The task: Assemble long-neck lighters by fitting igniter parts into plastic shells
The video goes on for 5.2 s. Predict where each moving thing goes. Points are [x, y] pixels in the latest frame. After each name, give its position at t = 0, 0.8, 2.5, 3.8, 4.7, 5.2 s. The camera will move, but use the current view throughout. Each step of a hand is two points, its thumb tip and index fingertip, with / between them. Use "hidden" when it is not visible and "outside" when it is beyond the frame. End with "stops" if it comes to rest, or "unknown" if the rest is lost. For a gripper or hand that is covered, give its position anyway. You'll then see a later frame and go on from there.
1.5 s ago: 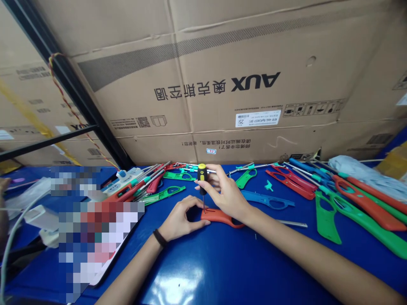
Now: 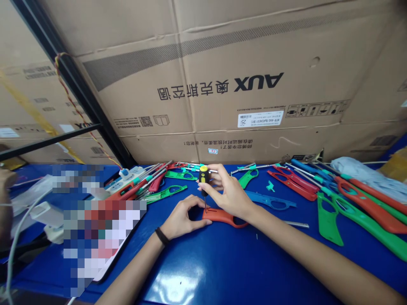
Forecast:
black and yellow screwdriver: [204, 183] [207, 190] [199, 195] [202, 192] [199, 194] [205, 200]
right hand: [200, 187]/[203, 171] [198, 184]/[200, 178] [196, 183]/[190, 186] [193, 189]/[200, 185] [177, 184]/[174, 192] [198, 196]/[197, 195]

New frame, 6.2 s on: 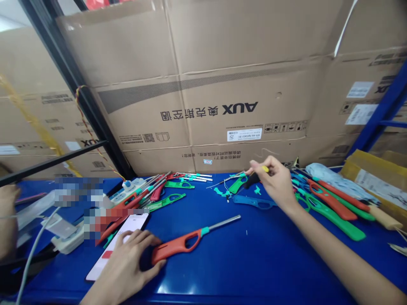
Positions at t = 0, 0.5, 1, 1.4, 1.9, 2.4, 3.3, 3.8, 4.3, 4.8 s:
black and yellow screwdriver: [254, 178] [249, 215] [251, 217] [251, 217] [251, 213] [251, 212] [255, 214] [254, 215] stops
red long-neck lighter: [188, 241] [177, 230] [134, 200] [128, 201] [135, 197] stops
green lighter shell half: [165, 202] [165, 202] [165, 202] [165, 202] [182, 200] [212, 210] [215, 211] [215, 211] [215, 212] [220, 213]
green lighter shell half: [179, 185] [179, 185] [179, 185] [179, 185] [179, 185] [183, 185] [209, 198] stops
small clear fuel tank: [154, 206] [154, 206] [154, 206] [154, 206] [176, 209] [198, 212] [201, 211] [192, 201] [187, 201] hidden
left hand: [166, 257]/[163, 247] [186, 230]/[182, 230] [148, 190]/[145, 192] [160, 187]/[158, 186] [189, 202]/[189, 204] [188, 187]/[192, 185] [207, 204]/[202, 202] [197, 204]/[192, 201] [200, 203]/[198, 203] [211, 212]/[209, 215]
right hand: [251, 162]/[264, 171] [234, 221]/[241, 218] [238, 225]/[242, 220] [238, 225]/[242, 220] [238, 221]/[239, 217] [238, 219]/[237, 215] [242, 218]/[244, 219] [241, 217]/[247, 221] [237, 223]/[229, 216] [238, 221]/[229, 216]

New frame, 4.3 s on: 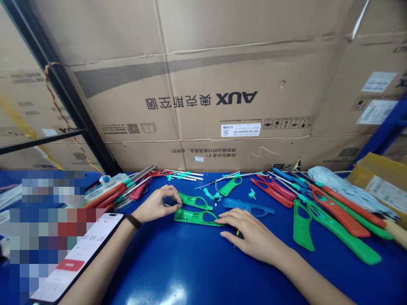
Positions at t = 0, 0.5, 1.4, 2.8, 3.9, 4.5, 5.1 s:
green lighter shell half: [199, 219] [205, 220] [212, 216] [203, 228] stops
green lighter shell half: [194, 202] [194, 202] [194, 203] [192, 211] [183, 210] stops
metal lighter neck with teal collar and wires: [228, 176] [228, 176] [228, 176] [221, 179] [213, 163] [214, 190] [224, 208]
left hand: [182, 206]/[181, 207] [194, 219]/[192, 222] [191, 239]/[190, 200] [191, 204]/[191, 201] [182, 194]/[183, 194] [197, 206]/[198, 208] [203, 212]/[202, 208]
right hand: [224, 234]/[215, 224] [224, 231]/[215, 224] [229, 223]/[226, 223] [225, 181]/[220, 177] [213, 166]/[204, 162] [205, 195]/[201, 182] [219, 212]/[213, 198]

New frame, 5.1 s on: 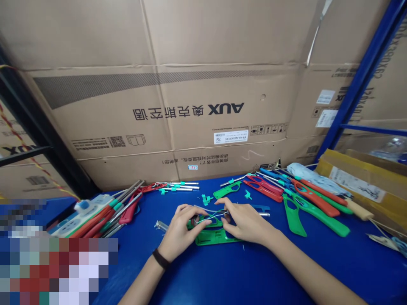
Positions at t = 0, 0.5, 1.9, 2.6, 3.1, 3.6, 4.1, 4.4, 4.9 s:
metal lighter neck with teal collar and wires: [229, 213] [229, 221] [232, 218] [229, 217] [227, 217] [230, 225] [229, 226] [228, 220] [230, 210]
left hand: [210, 222]/[207, 218] [212, 227]/[211, 219] [210, 223]/[218, 218] [210, 223]/[214, 220] [213, 225]/[215, 222] [220, 230]/[222, 229] [222, 231]/[223, 226] [214, 224]/[216, 220] [202, 213]/[202, 208]
right hand: [224, 219]/[216, 206] [220, 229]/[210, 204] [215, 232]/[212, 202] [220, 214]/[214, 209] [218, 219]/[210, 213] [211, 240]/[205, 204] [212, 238]/[204, 206] [219, 214]/[211, 206] [221, 216]/[219, 209]

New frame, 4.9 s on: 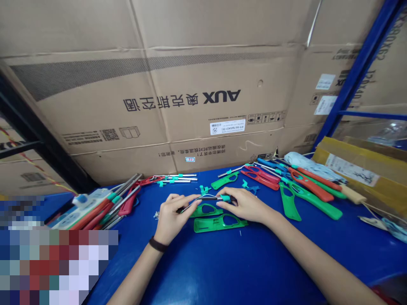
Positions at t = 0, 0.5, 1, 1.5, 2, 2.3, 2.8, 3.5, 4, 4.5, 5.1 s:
left hand: [199, 202]/[200, 197] [198, 201]/[197, 191] [198, 201]/[199, 195] [197, 199]/[199, 199] [197, 200]/[196, 202] [200, 203]/[203, 200] [205, 208]/[208, 204] [205, 206]/[207, 206] [202, 202]/[206, 198] [205, 207]/[207, 206] [206, 210]/[207, 210]
right hand: [218, 205]/[217, 198] [222, 198]/[220, 197] [222, 196]/[221, 196] [222, 197]/[220, 197] [222, 197]/[219, 197] [221, 200]/[219, 199] [218, 199]/[223, 206] [217, 202]/[222, 204] [217, 200]/[223, 203] [217, 203]/[222, 204] [214, 207]/[225, 207]

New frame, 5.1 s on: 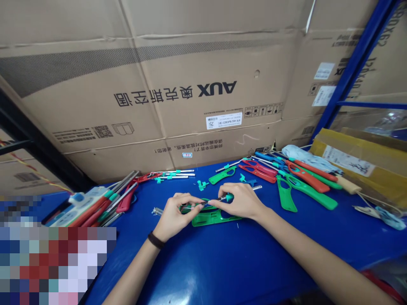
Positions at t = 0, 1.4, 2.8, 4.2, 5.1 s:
metal lighter neck with teal collar and wires: [226, 197] [223, 199] [220, 200] [218, 201] [222, 195]
left hand: [203, 205]/[204, 205] [207, 207]/[209, 202] [202, 203]/[205, 200] [204, 204]/[208, 203] [186, 187]/[198, 197]
right hand: [211, 201]/[222, 201] [214, 202]/[215, 200] [213, 205]/[209, 201] [215, 202]/[209, 194] [214, 198]/[210, 195]

